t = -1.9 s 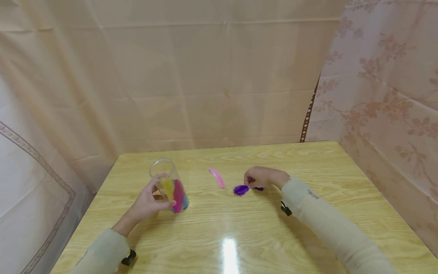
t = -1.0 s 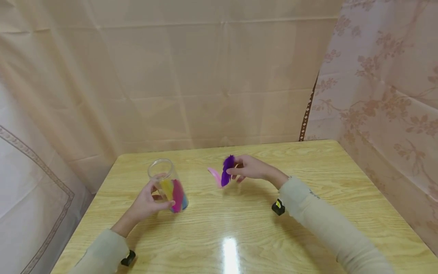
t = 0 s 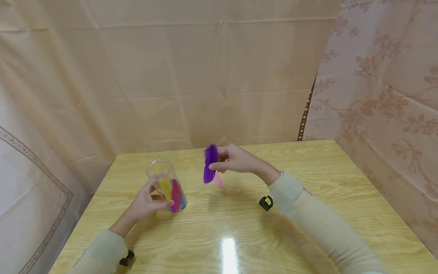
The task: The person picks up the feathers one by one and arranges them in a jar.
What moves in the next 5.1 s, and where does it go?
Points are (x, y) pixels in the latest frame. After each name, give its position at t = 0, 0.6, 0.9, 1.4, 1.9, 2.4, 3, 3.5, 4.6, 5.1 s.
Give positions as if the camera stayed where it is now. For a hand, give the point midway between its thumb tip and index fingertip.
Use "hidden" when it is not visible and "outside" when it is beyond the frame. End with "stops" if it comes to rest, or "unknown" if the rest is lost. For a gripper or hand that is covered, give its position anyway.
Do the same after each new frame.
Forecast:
purple feather: (210, 164) (199, 161) (193, 160) (180, 156) (170, 155) (165, 156) (160, 157) (159, 159) (160, 165) (159, 168)
right hand: (211, 168) (201, 166) (193, 164) (178, 156) (168, 155) (163, 156) (156, 155) (156, 157) (158, 167) (158, 167)

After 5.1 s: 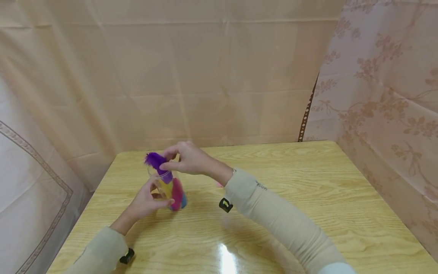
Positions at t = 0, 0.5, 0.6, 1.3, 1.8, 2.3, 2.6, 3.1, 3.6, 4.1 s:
purple feather: (160, 167) (171, 194) stops
light pink feather: (220, 185) (220, 185) (220, 185) (220, 185) (220, 185) (220, 185) (220, 185) (216, 176) (215, 178) (219, 177)
left hand: (171, 187) (168, 193) (168, 194) (171, 187) (171, 191) (168, 196) stops
right hand: (160, 166) (162, 164) (162, 162) (174, 149) (200, 155) (210, 168) (212, 173) stops

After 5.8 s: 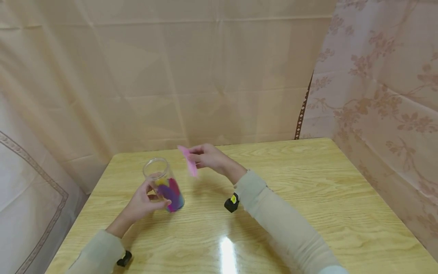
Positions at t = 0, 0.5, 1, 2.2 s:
light pink feather: (189, 161) (182, 156) (179, 148) hidden
right hand: (187, 154) (182, 149) (179, 144) unknown

